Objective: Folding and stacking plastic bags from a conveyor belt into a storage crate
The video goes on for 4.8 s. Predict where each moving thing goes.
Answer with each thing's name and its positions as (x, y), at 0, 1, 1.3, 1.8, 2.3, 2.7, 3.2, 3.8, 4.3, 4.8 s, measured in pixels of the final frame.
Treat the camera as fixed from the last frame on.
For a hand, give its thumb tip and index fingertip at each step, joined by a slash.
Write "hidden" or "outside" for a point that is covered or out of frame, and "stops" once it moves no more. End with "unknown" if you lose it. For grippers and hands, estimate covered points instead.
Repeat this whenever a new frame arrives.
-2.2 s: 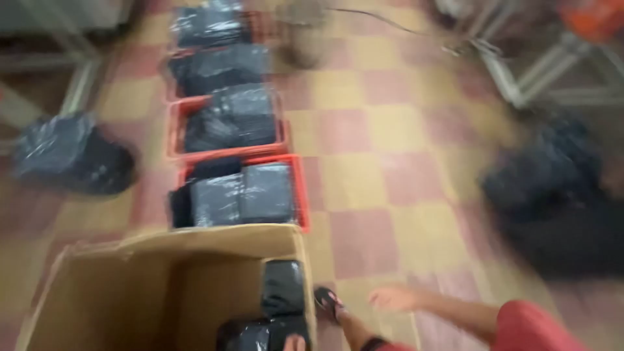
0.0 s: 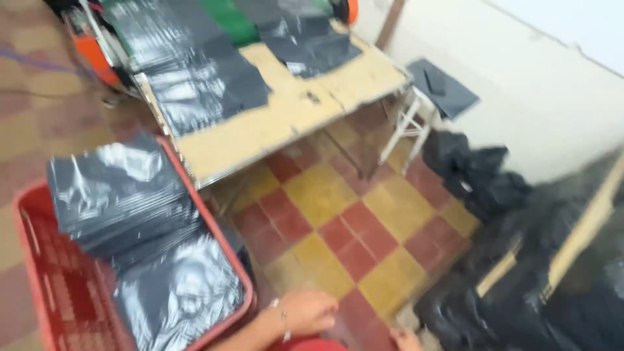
black plastic bag bundle: (185, 63) (185, 63) (189, 64) (186, 49) (209, 60) (246, 73) (222, 75) (226, 87) (222, 85) (233, 86)
left hand: (329, 317)/(329, 311) (256, 147)/(253, 149) (239, 131)/(242, 134) (221, 113)/(239, 110) (200, 125)/(204, 138) (223, 113)/(205, 118) (214, 53)/(198, 47) (186, 57)/(186, 59) (229, 60)/(224, 64) (161, 86)/(192, 88)

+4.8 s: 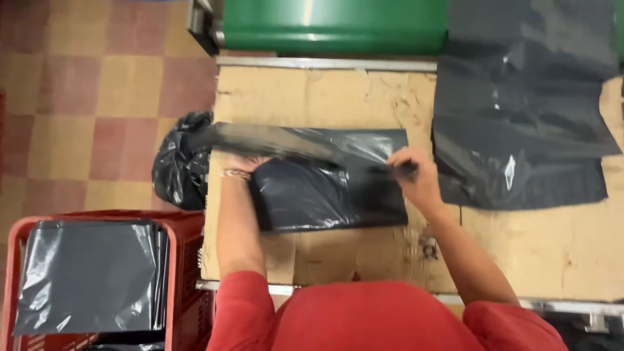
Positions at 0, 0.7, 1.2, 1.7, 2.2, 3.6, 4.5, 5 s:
black plastic bag bundle: (322, 177) (321, 192) (334, 224) (286, 233) stops
black plastic bag bundle: hidden hidden hidden (506, 94) (529, 107) (548, 224) (498, 130) (498, 129)
left hand: (227, 127)/(270, 140) (272, 245)/(269, 242) (276, 217)/(275, 214) (397, 168)/(387, 148) (492, 214)/(490, 192) (440, 322)/(425, 293) (516, 179)/(528, 139) (528, 97)/(529, 91)
right hand: (392, 161)/(391, 159) (316, 258)/(305, 225) (362, 260)/(356, 260) (600, 147)/outside (588, 179)/(609, 151) outside (588, 89)/(610, 92) (581, 68)/(593, 59)

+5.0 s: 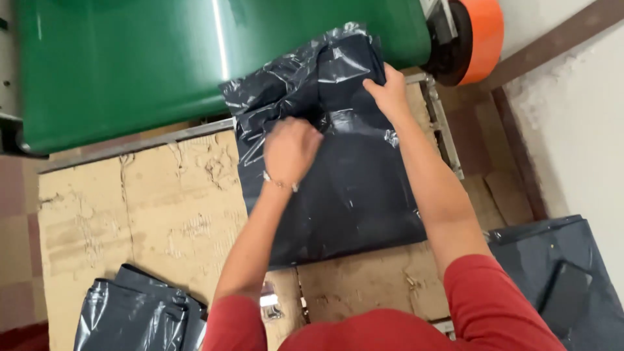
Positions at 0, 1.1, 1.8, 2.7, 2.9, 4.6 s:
black plastic bag bundle: (141, 314) (141, 314) (141, 314) (141, 314) (162, 306) hidden
black plastic bag bundle: (327, 156) (333, 205) (368, 235) (333, 268) (298, 289) (179, 283)
left hand: (308, 133)/(304, 128) (296, 272)/(283, 232) (309, 244)/(310, 245) outside/(193, 339) (80, 327)/(72, 322) (127, 303)/(99, 294)
right hand: (363, 86)/(371, 75) (383, 203)/(396, 179) (397, 277)/(394, 277) (346, 277)/(350, 253) (316, 303)/(325, 282) unknown

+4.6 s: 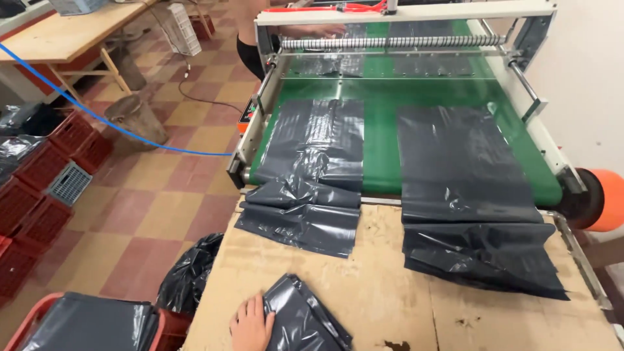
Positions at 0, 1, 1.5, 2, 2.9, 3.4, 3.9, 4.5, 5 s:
black plastic bag bundle: (302, 320) outside outside stops
black plastic bag bundle: (310, 174) (310, 174) (310, 174) (312, 184) (300, 234) (304, 260) (303, 274) (292, 296) (288, 288)
left hand: (275, 310)/(259, 291) outside outside outside (285, 285)/(289, 283) (279, 245)/(284, 232) (288, 296)/(291, 290) outside outside

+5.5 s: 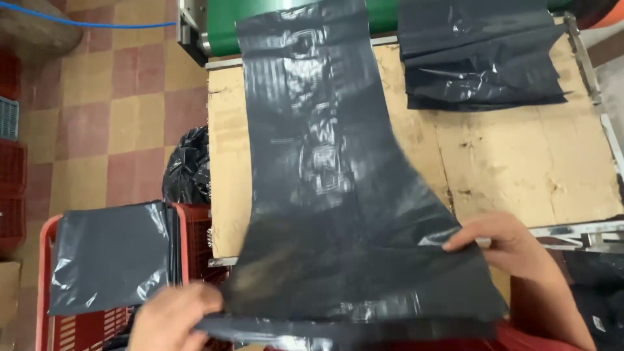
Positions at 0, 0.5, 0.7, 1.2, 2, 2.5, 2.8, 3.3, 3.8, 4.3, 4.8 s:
black plastic bag bundle: (331, 185) (318, 100) (320, 105) (317, 100) (325, 142) (337, 178) (294, 191) stops
black plastic bag bundle: (480, 54) (480, 54) (480, 54) (480, 54) (480, 54) (480, 54) (480, 54) outside outside outside (525, 76)
left hand: (211, 314)/(220, 300) (238, 87)/(236, 93) (257, 92)/(246, 93) (263, 75)/(294, 87) (280, 197)/(281, 192) (290, 172)/(288, 175) (263, 181)/(245, 171) (411, 163)/(405, 154) (429, 162)/(424, 154) (465, 164)/(462, 164) (401, 121)/(412, 118)
right hand: (455, 247)/(446, 242) (364, 49)/(372, 48) (359, 48)/(371, 41) (350, 57)/(353, 36) (324, 186)/(319, 172) (360, 202)/(355, 208) (474, 142)/(473, 138) (538, 28)/(547, 14) (528, 31)/(528, 40) (525, 62)/(517, 57) (562, 119)/(547, 122)

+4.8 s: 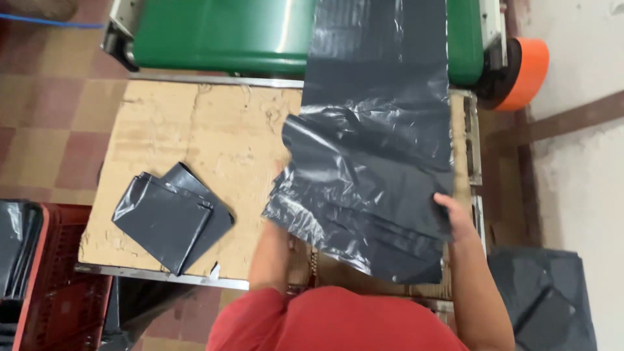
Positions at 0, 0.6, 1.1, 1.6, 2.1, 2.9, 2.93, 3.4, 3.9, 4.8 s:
black plastic bag bundle: (371, 151) (352, 196) (356, 200) (355, 172) (352, 161) (346, 213) (346, 213) (349, 220) (357, 233) (401, 268)
left hand: (285, 166)/(305, 163) (267, 250)/(264, 222) (264, 172)/(269, 169) (296, 135)/(288, 131) (344, 166)/(350, 159) (279, 235)/(282, 208) (280, 232)/(286, 208) (275, 250)/(277, 247) (323, 292)/(320, 285) (382, 249)/(377, 240)
right hand: (433, 194)/(426, 193) (432, 277)/(444, 258) (460, 188)/(456, 184) (401, 138)/(425, 134) (398, 129)/(411, 117) (416, 254)/(413, 232) (411, 255)/(411, 231) (420, 274)/(410, 265) (333, 288)/(326, 268) (414, 284)/(417, 278)

